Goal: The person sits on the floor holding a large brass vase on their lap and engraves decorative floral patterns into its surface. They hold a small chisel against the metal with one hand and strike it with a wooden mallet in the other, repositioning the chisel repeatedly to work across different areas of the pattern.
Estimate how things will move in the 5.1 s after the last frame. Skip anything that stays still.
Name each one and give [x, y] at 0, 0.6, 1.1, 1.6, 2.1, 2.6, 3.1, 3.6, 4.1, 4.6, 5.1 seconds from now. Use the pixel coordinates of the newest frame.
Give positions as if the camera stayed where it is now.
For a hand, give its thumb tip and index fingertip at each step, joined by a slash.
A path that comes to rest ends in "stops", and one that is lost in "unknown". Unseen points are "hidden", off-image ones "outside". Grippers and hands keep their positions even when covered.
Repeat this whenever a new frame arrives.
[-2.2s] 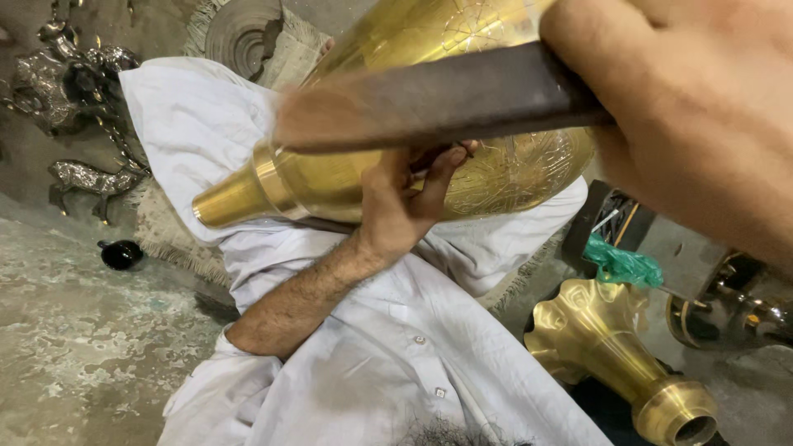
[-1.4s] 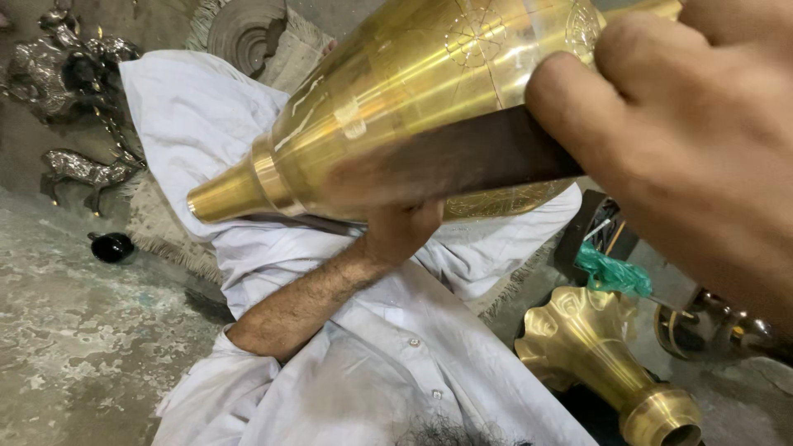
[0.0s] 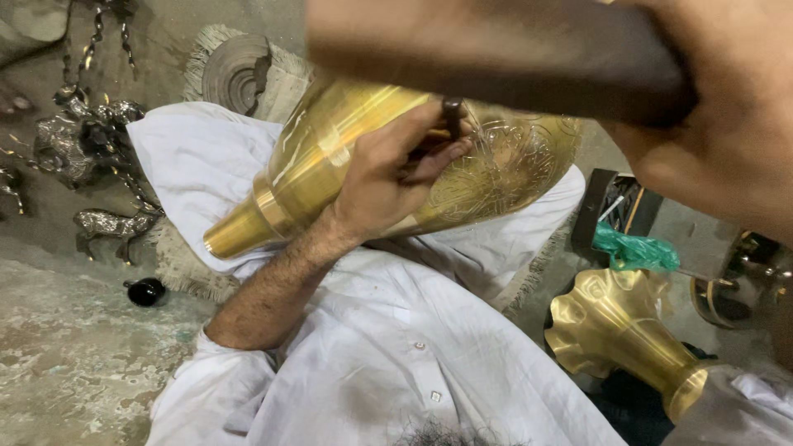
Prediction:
wooden mallet stick: [570, 56] [615, 160] [675, 155] [702, 187] [569, 259] [551, 276] [640, 243] [653, 225] [615, 153] [549, 71] [549, 78]
small metal chisel: [454, 119] [505, 139] [515, 129] [530, 146] [528, 198] [503, 217] [550, 130] [545, 158] [502, 130] [422, 126] [438, 131]
left hand: [457, 157]/[456, 119] [487, 161]/[538, 118] [487, 157]/[535, 102] [496, 166]/[559, 140] [490, 195]/[542, 203] [475, 209]/[513, 224] [508, 151]/[581, 129] [498, 164]/[576, 148] [476, 148]/[523, 105] [425, 154]/[422, 118] [437, 154]/[435, 118]
right hand: [594, 100]/[577, 24] [617, 192]/[651, 170] [602, 178]/[643, 165] [603, 186]/[628, 172] [534, 236]/[561, 242] [525, 237]/[540, 252] [566, 221]/[592, 224] [561, 224]/[593, 219] [619, 192]/[665, 143] [621, 98]/[591, 37] [619, 90]/[606, 61]

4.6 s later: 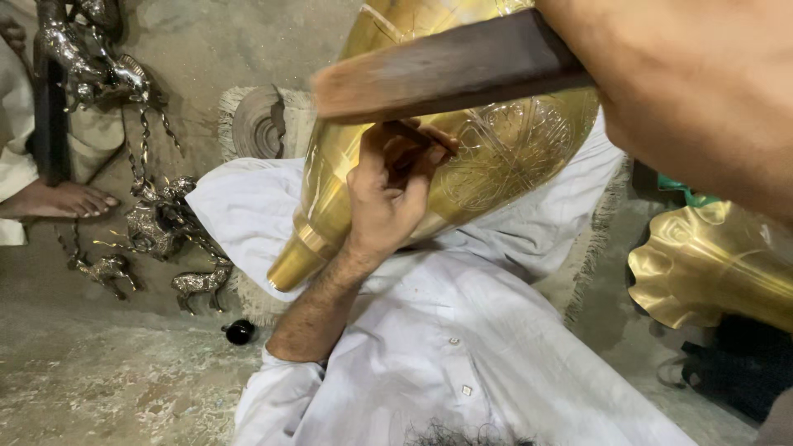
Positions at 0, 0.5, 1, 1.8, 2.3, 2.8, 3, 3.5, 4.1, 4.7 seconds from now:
wooden mallet stick: [514, 56] [518, 60] [672, 157] [604, 159] [648, 91] [441, 23] [402, 18] outside outside [748, 196]
small metal chisel: [419, 134] [436, 134] [520, 139] [535, 72] [440, 90] [419, 114] [421, 104] [448, 89] [530, 68] [551, 144]
left hand: [430, 158]/[416, 127] [441, 154]/[429, 124] [489, 157]/[546, 121] [505, 115]/[545, 47] [460, 113]/[439, 82] [448, 124]/[419, 104] [452, 113]/[433, 104] [458, 111]/[447, 71] [507, 117]/[533, 58] [508, 146]/[556, 153]
right hand: [595, 59]/[545, 13] [594, 49]/[570, 28] [608, 171]/[660, 126] [574, 195]/[607, 181] [665, 130]/[694, 78] [567, 41]/outside [550, 12]/outside outside [672, 58]/outside [633, 162]/[670, 168]

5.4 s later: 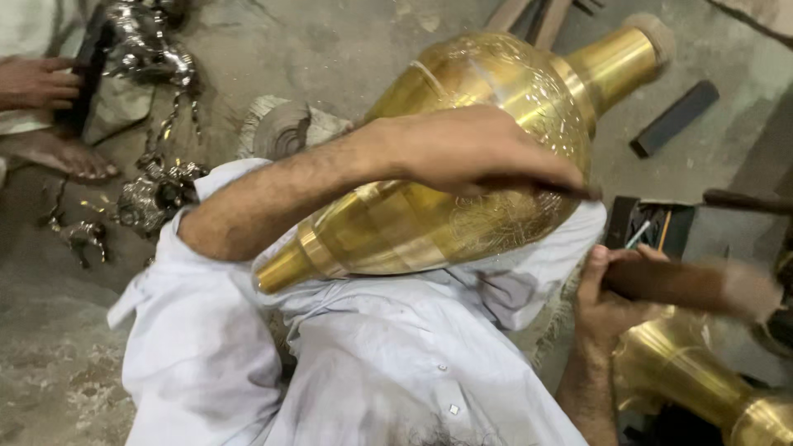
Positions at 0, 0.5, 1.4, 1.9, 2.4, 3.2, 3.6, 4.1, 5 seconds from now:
wooden mallet stick: [669, 282] [668, 234] [640, 174] [625, 222] [623, 213] [700, 189] [616, 193] [652, 193] [623, 112]
small metal chisel: [564, 190] [548, 178] [488, 83] outside [467, 122] [542, 160] [541, 162] [537, 173] [483, 145]
left hand: [522, 198]/[572, 195] [515, 196]/[561, 171] [511, 108]/[551, 49] outside [470, 145]/[487, 92] [513, 184]/[554, 149] [516, 184]/[555, 147] [515, 192]/[561, 161] [481, 175]/[478, 136]
right hand: [593, 249]/[639, 245] [600, 241]/[632, 237] [613, 200]/[650, 188] [570, 214]/[595, 199] [574, 223]/[584, 212] [619, 219]/[666, 214] [592, 217]/[633, 196] [636, 220]/[677, 201] [649, 151]/[662, 104]

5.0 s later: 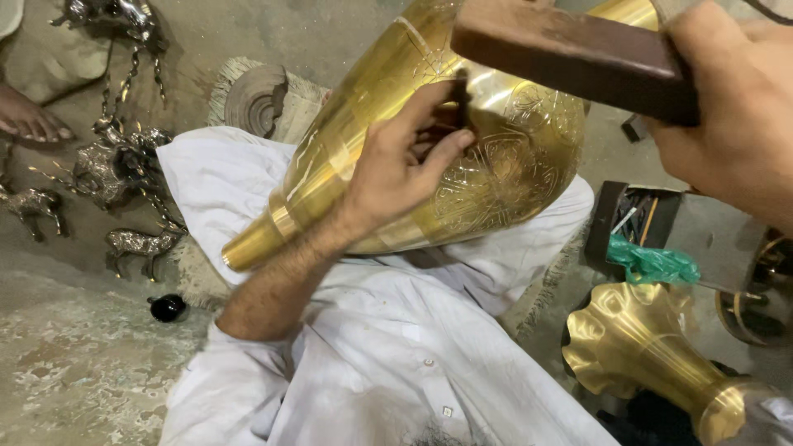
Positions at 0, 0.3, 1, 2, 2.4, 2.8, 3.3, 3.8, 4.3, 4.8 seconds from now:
wooden mallet stick: [619, 68] [654, 60] [495, 72] [565, 46] [576, 46] [575, 49] [580, 47] [603, 66] [635, 99] [609, 120]
small metal chisel: [462, 104] [426, 148] [417, 158] [442, 129] [458, 123] [455, 124] [470, 122] [478, 131] [424, 112] [439, 145]
left hand: [460, 139]/[458, 93] [449, 152]/[430, 137] [444, 163]/[418, 148] [456, 148]/[447, 115] [462, 149]/[463, 116] [466, 151]/[465, 113] [455, 154]/[475, 109] [452, 156]/[478, 108] [439, 138]/[439, 105] [452, 163]/[437, 132]
right hand: [644, 115]/[663, 57] [634, 62]/[629, 28] [465, 96]/[445, 42] [536, 51]/[518, 18] [560, 57]/[544, 21] [571, 58]/[560, 25] [574, 81]/[581, 9] [592, 96]/[598, 37] [607, 124]/[637, 70] [624, 149]/[637, 112]

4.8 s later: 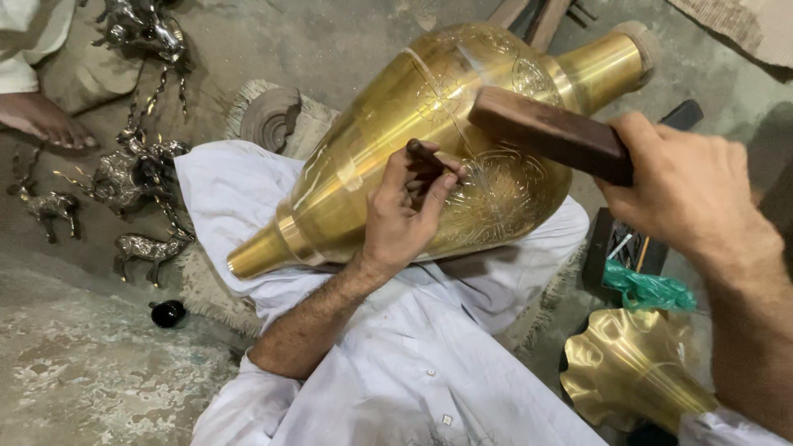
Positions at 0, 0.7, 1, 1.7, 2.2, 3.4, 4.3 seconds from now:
wooden mallet stick: [595, 146] [542, 102] [507, 88] [569, 103] [577, 108] [540, 109] [524, 121]
small metal chisel: [436, 162] [438, 171] [443, 158] [456, 163] [445, 156] [435, 171] [428, 180]
left hand: [448, 179]/[435, 150] [446, 177]/[434, 160] [453, 179]/[442, 152] [461, 183]/[454, 150] [452, 177]/[446, 138] [447, 182]/[439, 162] [450, 188]/[436, 168]
right hand: [609, 173]/[620, 140] [503, 106]/[480, 59] [498, 102]/[496, 67] [549, 120]/[552, 77] [582, 115]/[580, 89] [515, 113]/[508, 80] [489, 130]/[477, 101]

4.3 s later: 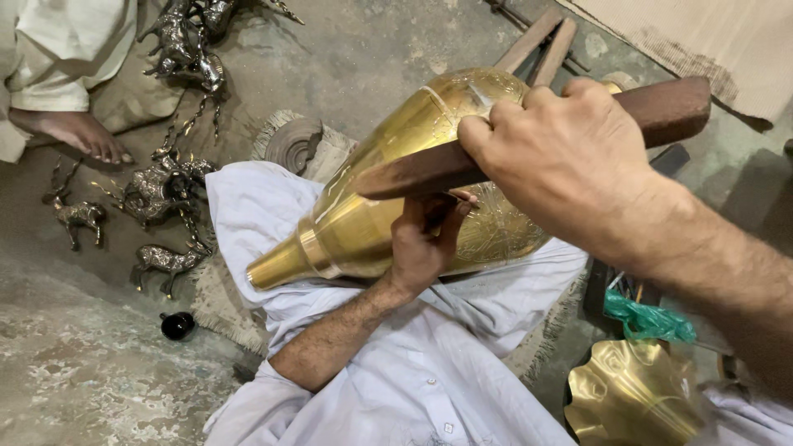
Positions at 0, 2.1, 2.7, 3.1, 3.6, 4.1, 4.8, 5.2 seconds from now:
wooden mallet stick: [533, 146] [533, 252] [532, 251] [546, 253] [561, 260] [552, 265] [548, 269] [552, 272]
small metal chisel: [446, 198] hidden [219, 189] [248, 167] [389, 161] [458, 314] [402, 271] [379, 253]
left hand: [465, 206]/[453, 188] [265, 372]/[309, 337] [237, 164]/[219, 155] [265, 157]/[256, 133] [393, 166]/[392, 143] [493, 334]/[477, 303] [473, 363]/[479, 365] [407, 254]/[402, 252]
right hand: [504, 153]/[493, 130] [511, 230]/[513, 225] [511, 222]/[515, 219] [521, 235]/[523, 234] [536, 239]/[540, 236] [524, 247]/[549, 241] [521, 257]/[543, 251] [525, 253]/[545, 249]

